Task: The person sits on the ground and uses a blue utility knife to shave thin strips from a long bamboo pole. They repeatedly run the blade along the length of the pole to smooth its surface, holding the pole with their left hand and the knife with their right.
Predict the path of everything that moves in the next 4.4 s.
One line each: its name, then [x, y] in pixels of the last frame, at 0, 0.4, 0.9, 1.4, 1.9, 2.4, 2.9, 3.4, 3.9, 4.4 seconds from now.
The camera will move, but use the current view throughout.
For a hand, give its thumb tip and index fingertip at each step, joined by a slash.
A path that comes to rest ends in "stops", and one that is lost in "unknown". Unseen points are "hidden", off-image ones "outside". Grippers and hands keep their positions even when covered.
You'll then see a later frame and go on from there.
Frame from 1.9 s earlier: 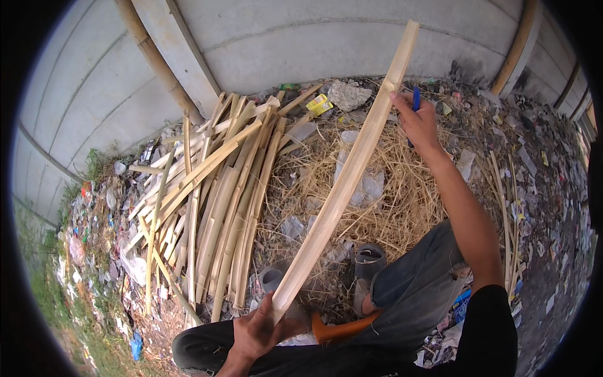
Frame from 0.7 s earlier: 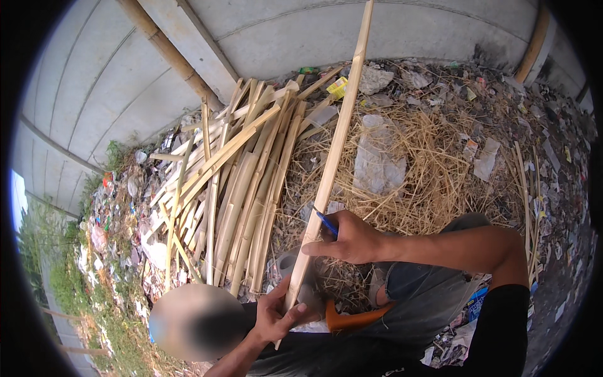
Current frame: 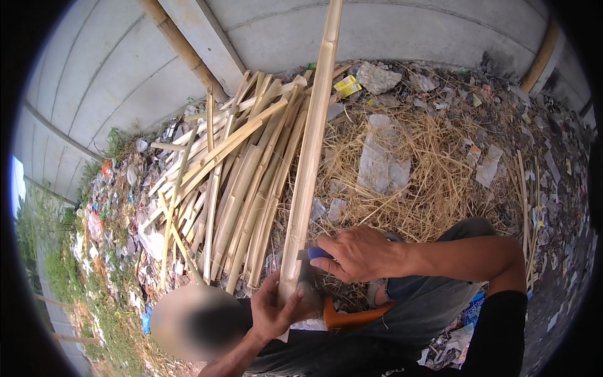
long split bamboo slat: [308, 168] [306, 167] [310, 171] [314, 171] [321, 174] [341, 178] [362, 169] [370, 171] [364, 171] [361, 177]
blue utility knife: [322, 254] [317, 249] [327, 199] [322, 245] [328, 233] [402, 103] [425, 99] [459, 85] [416, 96] [414, 99]
left hand: [300, 293]/[286, 270] [299, 291]/[290, 271] [298, 295]/[289, 273] [298, 296]/[290, 274] [300, 298]/[292, 274] [305, 309]/[298, 282] [306, 312]/[294, 284] [307, 311]/[296, 283] [301, 312]/[291, 289] [303, 311]/[291, 284]
right hand: [317, 258]/[333, 245] [310, 245]/[330, 233] [315, 224]/[336, 218] [316, 246]/[334, 233] [323, 225]/[343, 216] [391, 94]/[402, 116] [403, 92]/[413, 104] [440, 75]/[439, 92] [405, 97]/[414, 116] [404, 101]/[412, 113]

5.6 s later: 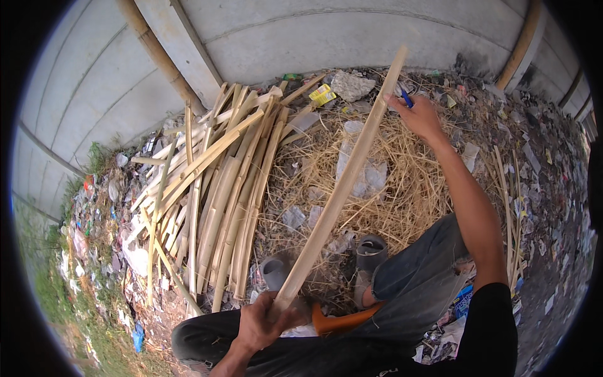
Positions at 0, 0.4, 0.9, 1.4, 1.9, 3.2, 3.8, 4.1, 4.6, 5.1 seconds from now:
long split bamboo slat: [346, 184] [347, 183] [341, 182] [318, 208] [297, 221] [298, 235] [308, 238] [311, 237] [295, 236] [302, 224]
blue utility knife: [408, 101] [402, 109] [384, 131] [348, 175] [306, 240] [323, 188] [328, 194] [359, 154] [318, 221] [326, 162]
left hand: [293, 313]/[279, 298] [290, 309]/[277, 296] [292, 312]/[280, 295] [298, 319]/[296, 277] [286, 297]/[276, 265] [283, 302]/[273, 270] [285, 305]/[280, 278] [286, 305]/[282, 278] [288, 297]/[279, 270] [294, 307]/[286, 276]
right hand: [389, 96]/[404, 115] [382, 95]/[392, 121] [364, 108]/[374, 123] [322, 161]/[330, 177] [303, 251]/[314, 242] [314, 198]/[336, 190] [322, 198]/[329, 189] [331, 149]/[341, 164] [294, 227]/[303, 233] [314, 171]/[324, 181]

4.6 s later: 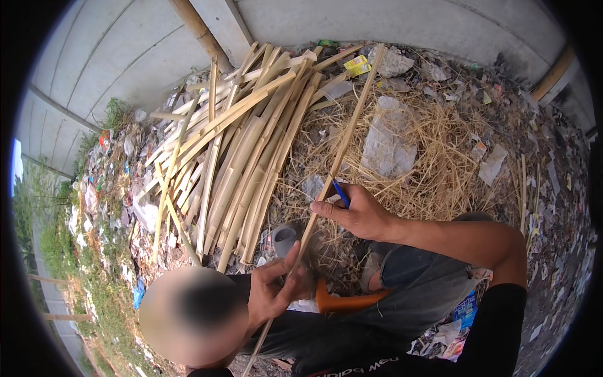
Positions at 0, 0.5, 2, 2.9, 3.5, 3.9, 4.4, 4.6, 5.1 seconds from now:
long split bamboo slat: [317, 209] [324, 197] [318, 201] [330, 191] [320, 195] [338, 176] [345, 162] stops
blue utility knife: [343, 197] [361, 135] [334, 189] [346, 182] [355, 177] [389, 137] [391, 122] [387, 119] [363, 155]
left hand: [299, 273]/[294, 243] [304, 285]/[300, 250] [292, 292]/[295, 251] [296, 295]/[292, 251] [299, 288]/[293, 246] [303, 287]/[304, 251] [300, 279]/[305, 261] stops
right hand: [317, 200]/[325, 207] [349, 142]/[355, 155] [330, 182]/[344, 181] [399, 81]/[409, 111] [329, 175]/[340, 194] [364, 117]/[367, 134] [384, 124]/[383, 121] [380, 122]/[380, 126] [355, 149]/[362, 163]

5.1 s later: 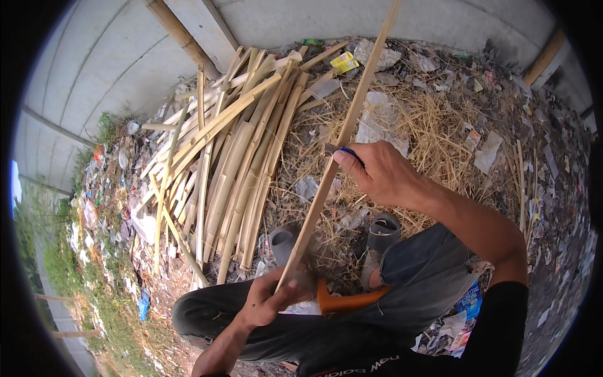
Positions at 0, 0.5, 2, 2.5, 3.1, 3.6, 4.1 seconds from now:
long split bamboo slat: [334, 162] [325, 161] [319, 162] [319, 162] [310, 163] [309, 159] [309, 157]
blue utility knife: [350, 155] [326, 188] [315, 224] [316, 220] [331, 157] [325, 169] [320, 172]
left hand: [293, 284]/[300, 269] [291, 276]/[299, 262] [295, 272]/[303, 257] [290, 276]/[302, 262] [284, 274]/[303, 264] [284, 277]/[302, 270] [284, 276]/[301, 271]
right hand: [340, 149]/[350, 163] [314, 191]/[335, 204] [294, 237]/[332, 235] [302, 225]/[332, 235] [319, 166]/[332, 156] [317, 167]/[330, 160] [312, 175]/[325, 168]

